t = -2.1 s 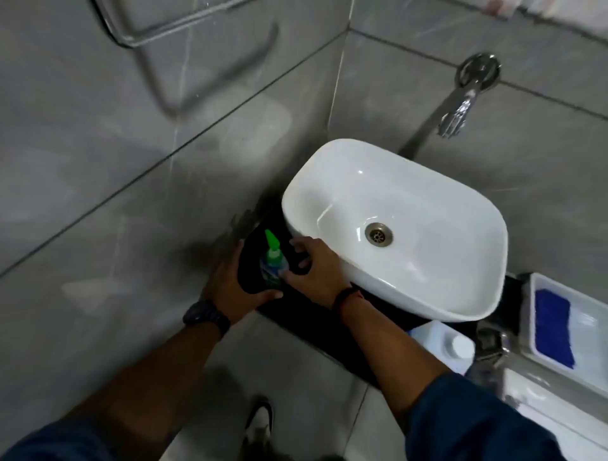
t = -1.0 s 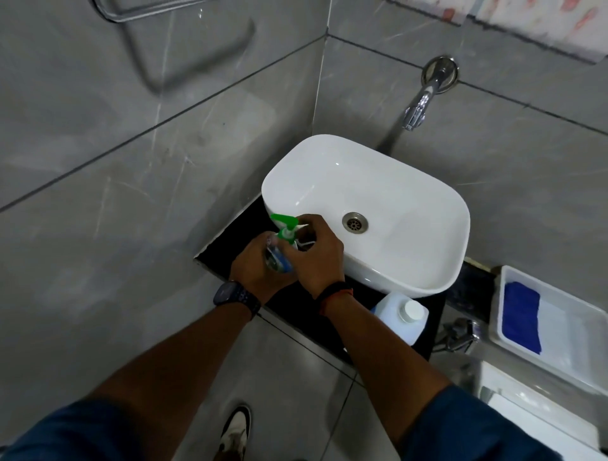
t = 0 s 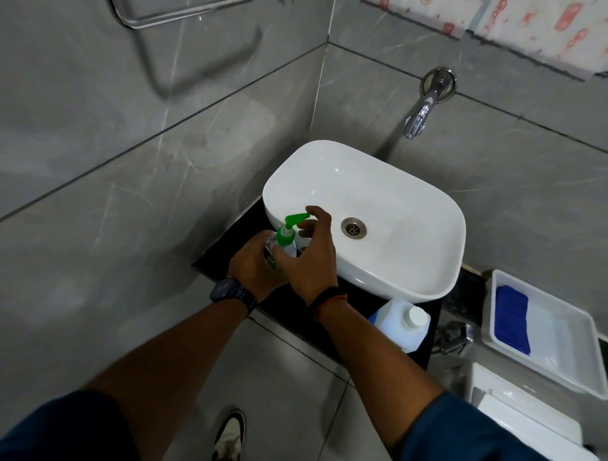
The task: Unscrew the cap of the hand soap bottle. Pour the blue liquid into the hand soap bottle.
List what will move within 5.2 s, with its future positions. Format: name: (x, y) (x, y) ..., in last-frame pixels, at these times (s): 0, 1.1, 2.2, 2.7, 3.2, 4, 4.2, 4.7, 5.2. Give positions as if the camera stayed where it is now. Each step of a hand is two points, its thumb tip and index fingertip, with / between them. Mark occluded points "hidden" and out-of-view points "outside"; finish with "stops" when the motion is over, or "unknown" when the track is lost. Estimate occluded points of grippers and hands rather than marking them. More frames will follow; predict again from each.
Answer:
clear Dettol hand soap bottle: (278, 253) (251, 253) (255, 263) stops
green pump head with tube: (289, 229) (300, 269) hidden (296, 288) stops
small white screw cap: (416, 317) (416, 317) (416, 317) (416, 316) (421, 320) (420, 319) (420, 316) (340, 311) (338, 328)
left hand: (292, 260)/(278, 246) (272, 267)/(249, 244) (403, 292)/(391, 264) (422, 330)/(418, 306) (436, 351)/(404, 292) (427, 328)/(414, 290) (427, 325)/(410, 304) (340, 318)/(336, 304) (314, 310)/(287, 296)
right hand: (274, 240)/(306, 209) (301, 278)/(298, 261) (454, 317)/(467, 300) (385, 344)/(408, 313) (382, 347)/(402, 314) stops

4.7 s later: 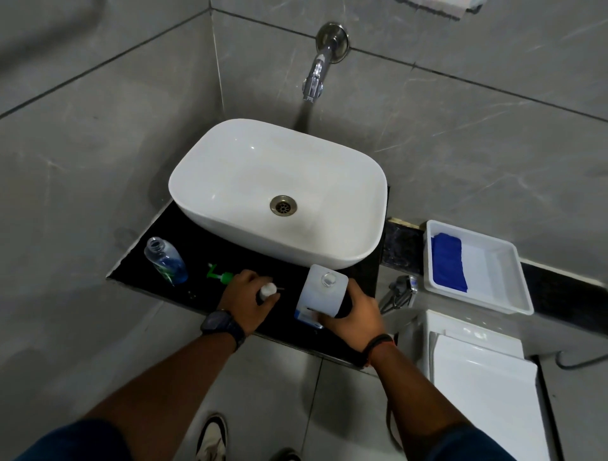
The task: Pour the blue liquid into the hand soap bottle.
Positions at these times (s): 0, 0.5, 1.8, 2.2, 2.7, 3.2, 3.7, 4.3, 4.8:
clear Dettol hand soap bottle: (166, 260) (166, 260) (251, 71) outside outside outside outside outside outside
large translucent bottle of blue liquid: (321, 297) (321, 297) (386, 28) outside outside outside outside outside outside
small white screw cap: (268, 291) (266, 309) (266, 309) (266, 309) hidden hidden hidden hidden hidden
left hand: (275, 298)/(270, 285) (245, 296)/(214, 288) (296, 106)/(237, 38) (366, 27)/outside outside outside outside outside outside
right hand: (316, 315)/(330, 278) (314, 314)/(330, 278) (359, 72)/outside outside unknown

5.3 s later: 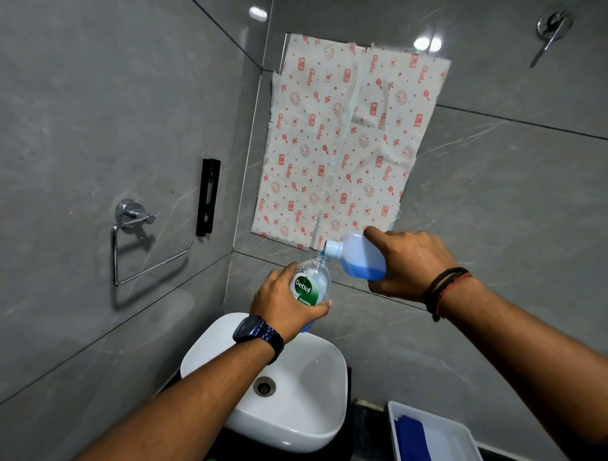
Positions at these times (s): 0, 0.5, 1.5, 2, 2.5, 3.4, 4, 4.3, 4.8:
large translucent bottle of blue liquid: (363, 257) (364, 257) (368, 255) (369, 254) (371, 252) stops
right hand: (368, 279)/(366, 239) (369, 279)/(368, 238) (374, 277)/(371, 237) (375, 277)/(372, 235) (376, 275)/(374, 233) stops

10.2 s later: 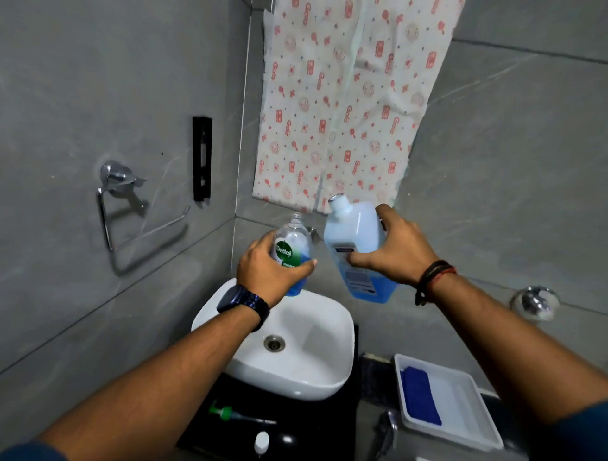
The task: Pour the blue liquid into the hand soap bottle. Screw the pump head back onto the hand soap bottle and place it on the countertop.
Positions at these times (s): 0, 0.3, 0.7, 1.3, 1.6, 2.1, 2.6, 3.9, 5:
clear Dettol hand soap bottle: (292, 254) (212, 331) (188, 373) (180, 394) (181, 394) (180, 396) (182, 395) (198, 375) (196, 373)
green pump head with tube: (226, 413) (226, 413) (226, 413) (226, 413) (224, 410) (215, 352) (191, 344) (206, 353) (199, 351)
large translucent bottle of blue liquid: (360, 251) (309, 338) (306, 409) stops
left hand: (312, 265)/(284, 242) (234, 338)/(208, 317) (209, 384)/(187, 363) (201, 406)/(182, 381) (201, 406)/(183, 383) (199, 408)/(181, 387) (198, 402)/(183, 387) (213, 384)/(201, 358) (211, 383)/(199, 358)
right hand: (346, 260)/(365, 228) (301, 351)/(318, 317) (298, 426)/(313, 387) (299, 423)/(327, 405) (224, 420)/(229, 401) (208, 356)/(215, 349) (184, 354)/(188, 346) (192, 363)/(217, 332) (191, 362)/(209, 331)

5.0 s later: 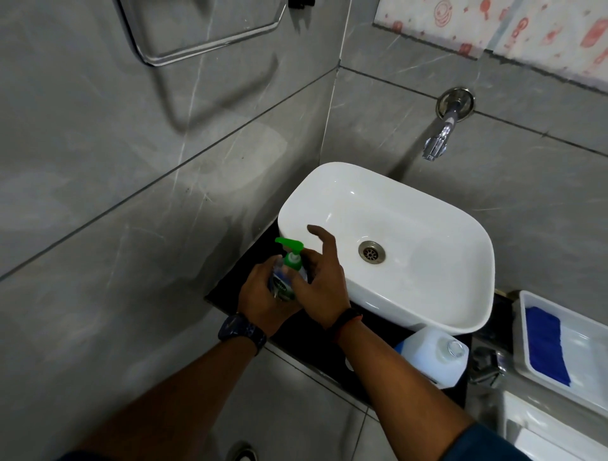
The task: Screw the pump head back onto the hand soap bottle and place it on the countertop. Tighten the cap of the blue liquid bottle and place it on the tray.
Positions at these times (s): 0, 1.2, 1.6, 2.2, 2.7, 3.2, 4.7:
clear Dettol hand soap bottle: (288, 280) (262, 283) stops
green pump head with tube: (293, 255) (255, 263) stops
large translucent bottle of blue liquid: (433, 357) (433, 357) (433, 357) (434, 365) (516, 350) (553, 342) (565, 343)
small white screw cap: (349, 364) (349, 364) (354, 359) (375, 335) hidden hidden (599, 268)
left hand: (306, 295)/(290, 260) (280, 315)/(244, 303) (366, 373)/(354, 333) (385, 331)/(382, 319) (589, 312)/(585, 281) outside/(605, 270) outside
right hand: (282, 269)/(307, 232) (294, 305)/(305, 287) (458, 338)/(488, 334) (418, 385)/(448, 350) (493, 367)/(530, 317) (522, 361)/(575, 315) (554, 368)/(573, 300)

